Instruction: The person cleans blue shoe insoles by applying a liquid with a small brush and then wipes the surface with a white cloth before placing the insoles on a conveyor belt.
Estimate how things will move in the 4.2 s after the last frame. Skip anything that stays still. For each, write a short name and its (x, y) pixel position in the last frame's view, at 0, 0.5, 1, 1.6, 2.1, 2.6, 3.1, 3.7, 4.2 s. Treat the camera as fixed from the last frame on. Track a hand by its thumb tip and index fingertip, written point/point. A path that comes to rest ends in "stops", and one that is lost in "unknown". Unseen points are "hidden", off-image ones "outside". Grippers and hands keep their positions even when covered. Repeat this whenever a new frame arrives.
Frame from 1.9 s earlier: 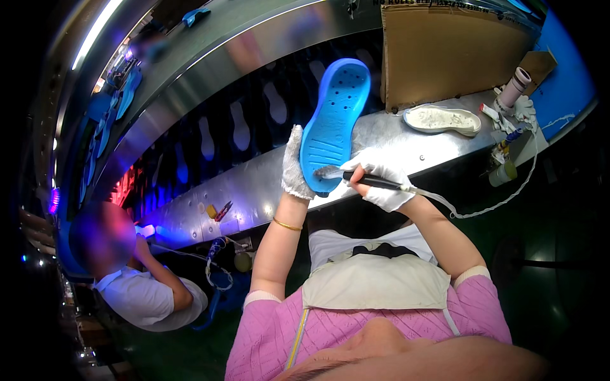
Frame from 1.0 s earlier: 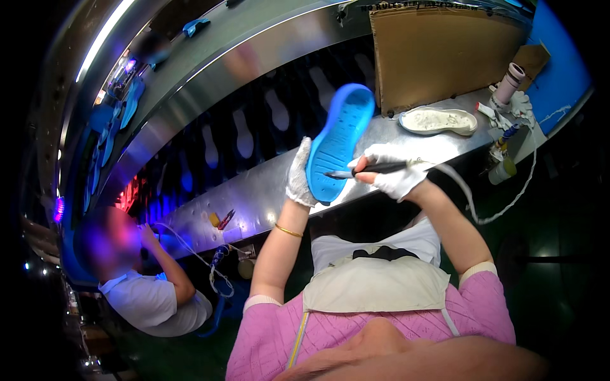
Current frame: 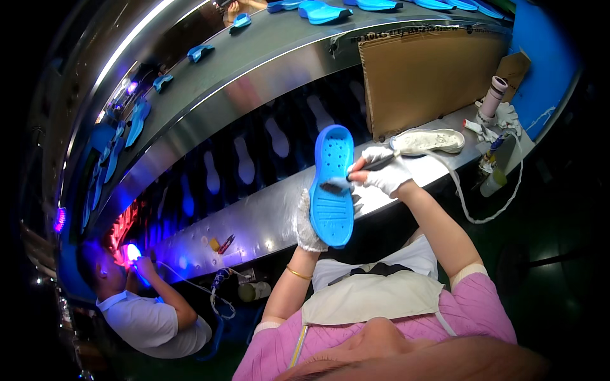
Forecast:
black brush with feed tube: (366, 168) (354, 213) (369, 204) (394, 177) (386, 173) (368, 180) (376, 190) (386, 196) (343, 199)
blue shoe insole: (333, 186) (324, 184) (311, 178) (248, 46) (268, 34) stops
blue shoe insole: (137, 121) (137, 121) (137, 121) (137, 121) (137, 121) (133, 123) (144, 126) (314, 242) (337, 218)
left hand: (299, 190)/(338, 180) (293, 192)/(325, 183) (286, 187)/(313, 177) (213, 45)/(246, 30) (176, 110)/(162, 96) (138, 138)/(137, 138) (128, 136)/(125, 130) (271, 195)/(315, 183) (295, 197)/(325, 182)
right hand: (352, 177)/(354, 171) (348, 226)/(350, 216) (361, 208)/(357, 207) (383, 187)/(387, 182) (375, 179)/(378, 170) (361, 187)/(362, 179) (366, 198)/(368, 189) (371, 200)/(376, 192) (337, 204)/(339, 195)

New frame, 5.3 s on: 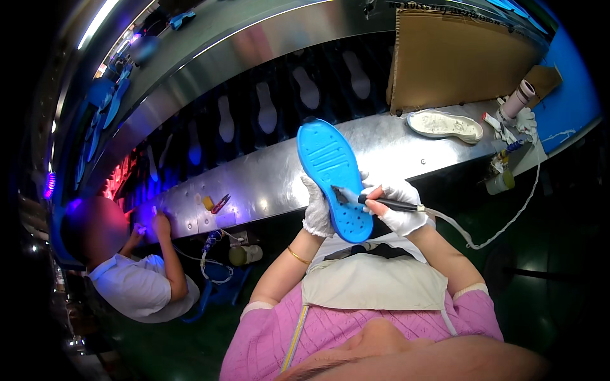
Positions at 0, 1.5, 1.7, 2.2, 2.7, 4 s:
black brush with feed tube: (381, 201) (375, 176) (383, 176) (397, 160) (380, 166) (388, 176)
blue shoe insole: (335, 181) (339, 146) (338, 147) (299, 134) (356, 187) (337, 155)
left hand: (299, 177)/(353, 167) (333, 117)/(344, 132) (333, 117)/(344, 131) (241, 122)/(291, 104) (328, 165)/(357, 160) (292, 165)/(337, 149)
right hand: (369, 205)/(371, 200) (366, 189)/(365, 184) (371, 190)/(369, 183) (384, 167)/(388, 159) (365, 165)/(372, 158) (372, 181)/(373, 176)

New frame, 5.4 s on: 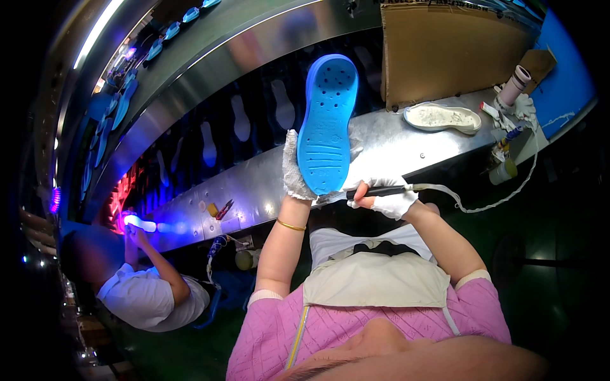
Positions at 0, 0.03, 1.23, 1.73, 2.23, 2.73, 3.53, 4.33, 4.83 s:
black brush with feed tube: (367, 192) (368, 191) (373, 168) (388, 162) (369, 193) (366, 164) (365, 189) (385, 150) (421, 153)
blue shoe insole: (327, 126) (326, 125) (353, 147) (349, 143) (322, 134) (331, 143) (336, 156) (336, 153) (309, 112)
left hand: (285, 133)/(325, 121) (285, 132)/(327, 119) (335, 125)/(352, 138) (324, 121)/(350, 133) (293, 144)/(326, 131) (303, 154)/(326, 144) (306, 158)/(338, 149) (303, 155)/(342, 147) (265, 107)/(324, 101)
right hand: (358, 204)/(358, 198) (359, 198)/(360, 192) (363, 186)/(363, 180) (379, 175)/(379, 170) (349, 204)/(350, 193) (346, 173)/(350, 164) (362, 197)/(362, 192) (373, 156)/(372, 146) (399, 160)/(403, 151)

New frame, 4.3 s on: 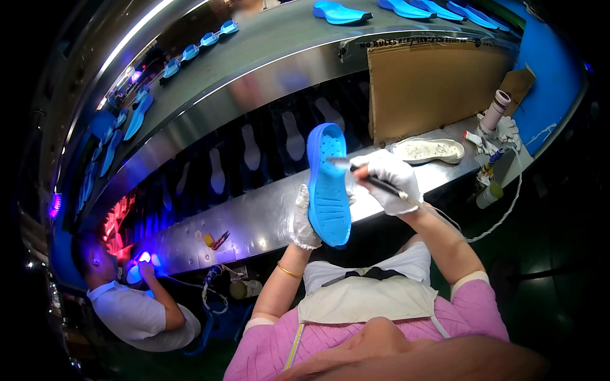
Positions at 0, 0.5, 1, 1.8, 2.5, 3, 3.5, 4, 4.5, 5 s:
black brush with feed tube: (372, 179) (404, 180) (410, 188) (368, 191) (385, 199) (392, 205) (380, 201) (352, 215) (366, 214) (374, 227)
blue shoe insole: (329, 186) (305, 147) (282, 28) stops
blue shoe insole: (137, 116) (137, 116) (137, 116) hidden hidden (297, 243) (325, 236) (341, 232) (334, 232) (337, 238)
left hand: (299, 187)/(335, 181) (268, 140)/(319, 137) (215, 57)/(206, 53) (194, 101)/(184, 86) unknown
right hand: (361, 185)/(361, 176) (384, 188)/(388, 179) (393, 193)/(398, 186) (355, 199)/(357, 190) (372, 204)/(376, 196) (377, 210)/(383, 202) (363, 206)/(368, 199) (339, 216)/(342, 208) (349, 219)/(349, 213) (363, 233)/(364, 229)

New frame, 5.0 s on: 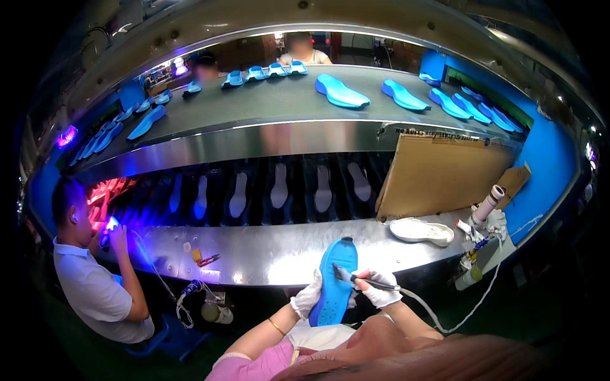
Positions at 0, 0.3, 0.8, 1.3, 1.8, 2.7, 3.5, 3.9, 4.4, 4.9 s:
black brush with feed tube: (367, 281) (365, 270) (353, 278) (367, 269) (370, 272) (360, 268) (329, 254) (333, 254) (317, 244) (303, 251)
blue shoe insole: (335, 283) (326, 264) (318, 232) (328, 228) (335, 230) (328, 222) (300, 198) (293, 201) (292, 214) (282, 201)
left hand: (314, 267)/(350, 276) (302, 256)/(334, 255) (291, 235)/(330, 223) (296, 239)/(339, 215) (306, 235)/(347, 219) (302, 226)/(338, 212) (275, 191)/(314, 194) (266, 192)/(296, 205) (295, 192)/(306, 209) (265, 180)/(299, 196)
right hand: (357, 284)/(358, 281) (353, 272)/(351, 269) (340, 278)/(341, 274) (353, 265)/(353, 264) (359, 268)/(361, 267) (346, 269)/(346, 269) (310, 251)/(313, 249) (312, 256)/(313, 253) (304, 252)/(306, 248) (290, 258)/(292, 254)

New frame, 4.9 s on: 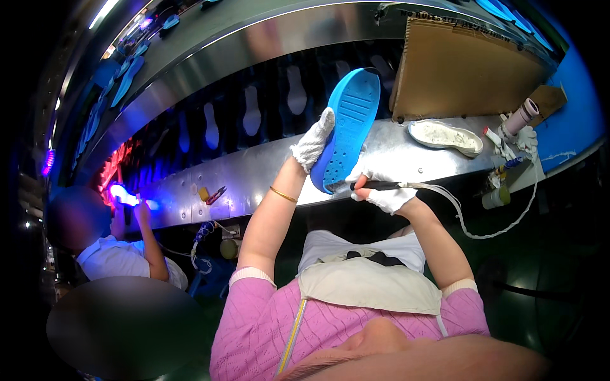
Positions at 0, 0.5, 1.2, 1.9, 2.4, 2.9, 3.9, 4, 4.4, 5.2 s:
black brush with feed tube: (372, 186) (370, 186) (367, 193) (373, 180) (371, 169) (382, 188) (352, 200) (360, 192) (343, 209) (358, 204)
blue shoe insole: (346, 131) (336, 148) (308, 146) (316, 147) (307, 181) (328, 191) (325, 177) (325, 176) (311, 160) (316, 131)
left hand: (324, 111)/(359, 120) (332, 119)/(348, 130) (280, 124)/(324, 129) (285, 136)/(319, 133) (302, 167)/(306, 161) (319, 188)/(337, 178) (295, 161)/(330, 154) (291, 159)/(326, 151) (279, 147)/(317, 138) (271, 154)/(316, 127)
right hand: (358, 194)/(360, 189) (364, 193)/(362, 190) (357, 194)/(359, 193) (362, 179)/(364, 178) (358, 166)/(359, 165) (363, 192)/(365, 185) (338, 201)/(339, 188) (341, 202)/(341, 189) (338, 209)/(337, 198) (346, 205)/(347, 198)

